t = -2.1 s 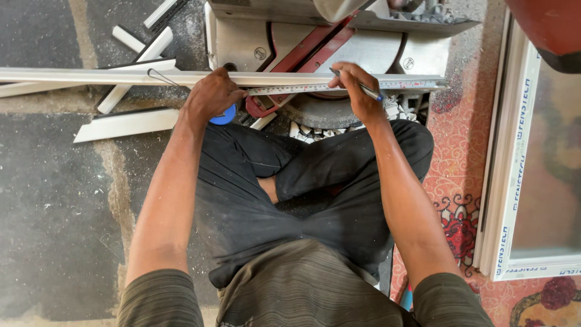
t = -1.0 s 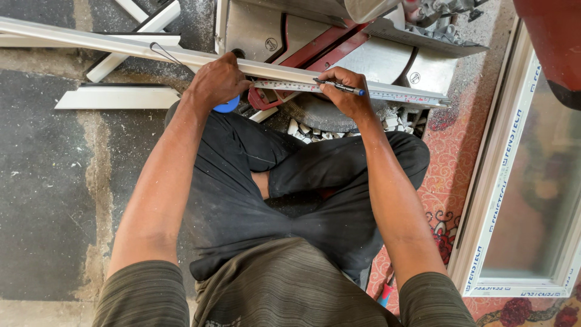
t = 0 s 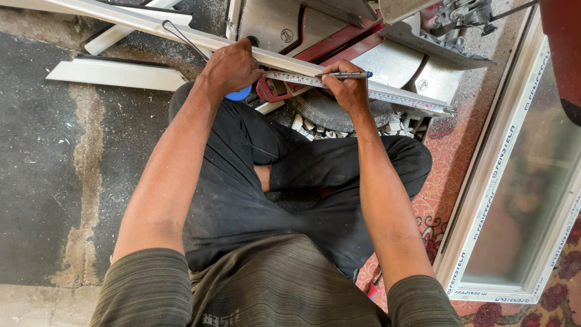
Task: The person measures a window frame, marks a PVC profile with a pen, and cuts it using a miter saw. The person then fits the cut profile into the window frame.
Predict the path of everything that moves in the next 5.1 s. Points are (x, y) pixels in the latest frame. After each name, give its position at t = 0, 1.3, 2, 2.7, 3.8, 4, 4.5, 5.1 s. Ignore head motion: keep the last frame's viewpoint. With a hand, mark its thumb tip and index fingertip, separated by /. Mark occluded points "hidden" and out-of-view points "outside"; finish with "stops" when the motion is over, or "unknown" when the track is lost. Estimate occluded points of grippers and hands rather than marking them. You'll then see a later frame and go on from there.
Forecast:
grey marker pen with blue end: (344, 74) (347, 71) (345, 72) (345, 73) (345, 73) (345, 73) (345, 73) (361, 78)
right hand: (326, 76)/(325, 75) (328, 73)/(325, 74) (327, 75)/(323, 74) (327, 75)/(323, 73) (327, 74)/(324, 74) (327, 76)/(324, 75) (327, 74)/(324, 74) (341, 72)/(339, 68)

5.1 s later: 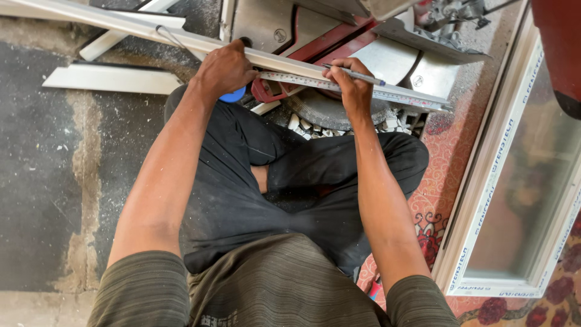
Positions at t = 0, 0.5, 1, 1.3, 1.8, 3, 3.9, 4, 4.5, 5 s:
long white PVC profile: (231, 52) (239, 45) (228, 41) (233, 47) (242, 39) (242, 39) (245, 49) (250, 51) (249, 67) (250, 70)
blue tape measure: (231, 94) (222, 81) (225, 81) (228, 87) (241, 107) (411, 239) (393, 225) stops
grey marker pen with blue end: (354, 74) (438, 179) (349, 81) (340, 90) (363, 111) (457, 294) (435, 192) (396, 133) (357, 86) (353, 84)
left hand: (257, 72)/(244, 70) (257, 67)/(251, 62) (256, 67)/(248, 63) (259, 70)/(252, 66) (274, 91)/(263, 86) (411, 230)/(423, 216) (278, 59)/(283, 47) (280, 59)/(282, 46) (279, 65)/(280, 51) (280, 65)/(281, 50)
right hand: (334, 69)/(331, 66) (428, 153)/(420, 140) (331, 77)/(332, 71) (326, 82)/(328, 77) (346, 102)/(351, 89) (459, 271)/(463, 269) (418, 162)/(415, 156) (379, 117)/(381, 110) (338, 77)/(339, 69) (334, 74)/(335, 69)

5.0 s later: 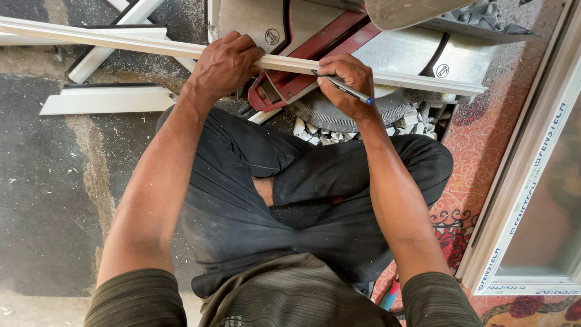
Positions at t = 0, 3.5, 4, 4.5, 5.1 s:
long white PVC profile: (245, 58) (232, 10) (246, 20) (244, 26) (235, 31)
left hand: (261, 68)/(260, 50) (254, 54)/(255, 38) (268, 52)/(269, 31) (270, 53)/(268, 34) (262, 55)/(266, 38)
right hand: (320, 77)/(320, 72) (430, 252)/(438, 235) (431, 249)/(448, 236) (470, 144)/(497, 133) (409, 83)/(412, 77)

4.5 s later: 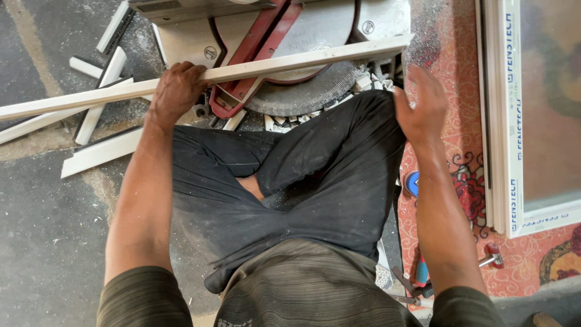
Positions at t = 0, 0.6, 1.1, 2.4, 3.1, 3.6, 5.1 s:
long white PVC profile: (207, 76) (192, 80) (181, 83) (172, 84) (176, 78) (177, 82) (185, 84)
left hand: (209, 82)/(203, 69) (202, 86)/(200, 72) (201, 93)/(196, 83) (197, 98)/(176, 74) (196, 97)/(172, 73) (197, 97)/(168, 68) (195, 93)/(181, 77)
right hand: (398, 90)/(411, 70) (329, 62)/(331, 56) (329, 62)/(328, 54) (340, 61)/(336, 41) (340, 52)/(341, 36) (342, 52)/(343, 42) (331, 71)/(345, 52)

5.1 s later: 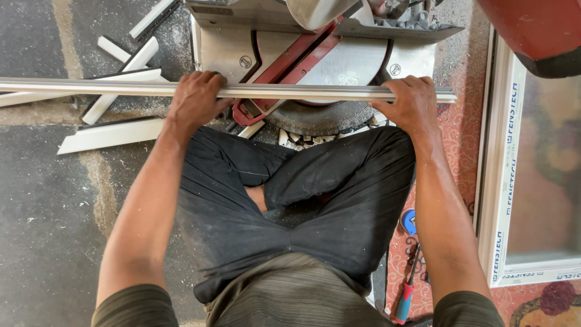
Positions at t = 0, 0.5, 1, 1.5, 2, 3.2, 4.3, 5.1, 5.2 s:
long white PVC profile: (229, 91) (231, 90) (240, 91) (269, 82) (255, 89) (250, 93) (238, 103) stops
grey marker pen with blue end: hidden hidden hidden hidden hidden (469, 270) (315, 102) (307, 107) (308, 106)
left hand: (234, 100)/(224, 83) (244, 101)/(239, 81) (254, 102)/(252, 85) (250, 88)/(250, 82) (255, 99)/(256, 87) (254, 102)/(255, 90) (265, 114)/(258, 97) stops
right hand: (370, 105)/(386, 90) (365, 106)/(373, 90) (371, 95)/(378, 78) (455, 238)/(453, 236) (440, 247)/(441, 249) (476, 255)/(480, 250) (294, 103)/(296, 103) (286, 105)/(289, 105) (287, 105)/(289, 105)

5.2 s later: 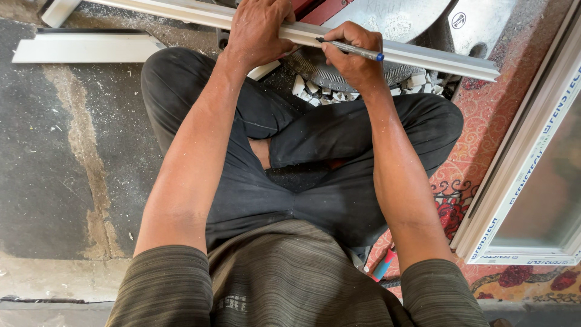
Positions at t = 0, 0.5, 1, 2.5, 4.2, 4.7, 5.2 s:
long white PVC profile: (259, 25) (258, 24) (257, 25) (257, 24) hidden (282, 23) (270, 18)
grey marker pen with blue end: (350, 49) (351, 46) (351, 48) (377, 43) hidden hidden hidden
right hand: (325, 41)/(327, 42) (325, 39)/(328, 40) (326, 40)/(328, 41) (346, 30)/(348, 27) (420, 234)/(436, 219) (435, 227)/(446, 214) (451, 86)/(478, 67)

